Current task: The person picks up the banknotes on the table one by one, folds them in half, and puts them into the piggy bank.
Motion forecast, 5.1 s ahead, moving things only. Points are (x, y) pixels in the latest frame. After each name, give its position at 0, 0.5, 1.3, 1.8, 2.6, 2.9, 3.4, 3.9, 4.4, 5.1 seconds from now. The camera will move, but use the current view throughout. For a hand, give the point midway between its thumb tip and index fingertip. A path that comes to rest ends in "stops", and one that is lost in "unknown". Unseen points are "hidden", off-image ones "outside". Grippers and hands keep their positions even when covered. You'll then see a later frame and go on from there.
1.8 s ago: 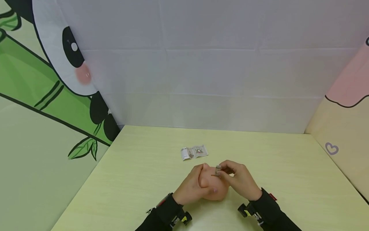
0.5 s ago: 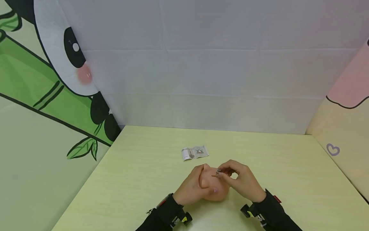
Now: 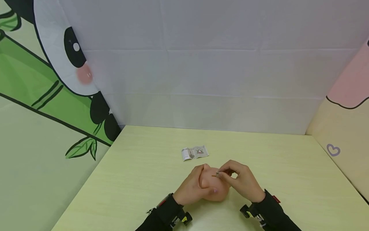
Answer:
left hand: (209, 177) (210, 178) (210, 178) (210, 178) (210, 177) (211, 178) (210, 177) (205, 183) (204, 191) (206, 191)
right hand: (213, 174) (212, 175) (212, 177) (213, 177) (212, 178) (212, 178) (212, 178) (208, 186) (202, 187) (203, 190)

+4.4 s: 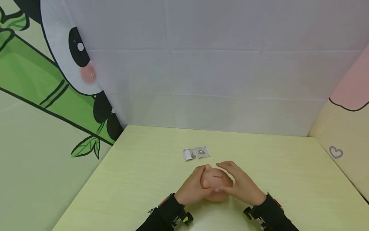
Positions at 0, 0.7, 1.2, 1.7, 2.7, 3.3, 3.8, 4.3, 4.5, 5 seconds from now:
left hand: (212, 180) (213, 180) (198, 152) (185, 140) (183, 150) (183, 152) (183, 152) (181, 150) stops

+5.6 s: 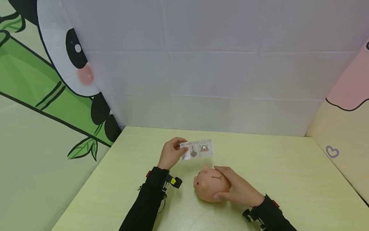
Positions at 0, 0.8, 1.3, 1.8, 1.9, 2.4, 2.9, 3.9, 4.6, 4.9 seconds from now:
pale grey-green banknote: (197, 150) (211, 156) (212, 158) (214, 154) (215, 154) (213, 155) (214, 153) (212, 156) (209, 158) (209, 158)
left hand: (182, 144) (194, 150) (195, 152) (196, 151) (196, 153) (192, 154) (196, 156) (210, 164) (209, 169) (210, 169)
right hand: (209, 179) (218, 152) (218, 156) (221, 154) (222, 153) (222, 154) (222, 154) (211, 161) stops

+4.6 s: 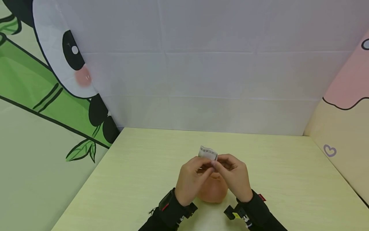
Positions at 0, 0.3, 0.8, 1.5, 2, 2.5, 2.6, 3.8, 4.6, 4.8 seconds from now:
pale grey-green banknote: (208, 155) (209, 155) (211, 159) (208, 163) (208, 163) (211, 157) (211, 156) (220, 150) (213, 163) (210, 164)
left hand: (209, 165) (210, 165) (206, 165) (200, 162) (200, 160) (203, 155) (202, 154) (210, 151) (207, 161) (205, 163)
right hand: (208, 161) (210, 160) (212, 159) (210, 162) (211, 161) (214, 156) (214, 156) (217, 150) (211, 160) (210, 162)

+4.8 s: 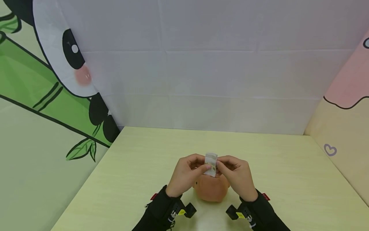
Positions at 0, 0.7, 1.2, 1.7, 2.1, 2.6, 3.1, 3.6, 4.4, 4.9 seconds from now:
pale grey-green banknote: (210, 164) (211, 163) (216, 157) (217, 160) (215, 165) (216, 161) (218, 154) (220, 154) (221, 159) (224, 159)
left hand: (205, 164) (206, 162) (209, 156) (208, 161) (207, 166) (211, 161) (213, 155) (215, 155) (207, 161) (206, 168)
right hand: (210, 163) (210, 162) (215, 156) (214, 158) (211, 163) (213, 158) (215, 151) (216, 151) (217, 157) (220, 158)

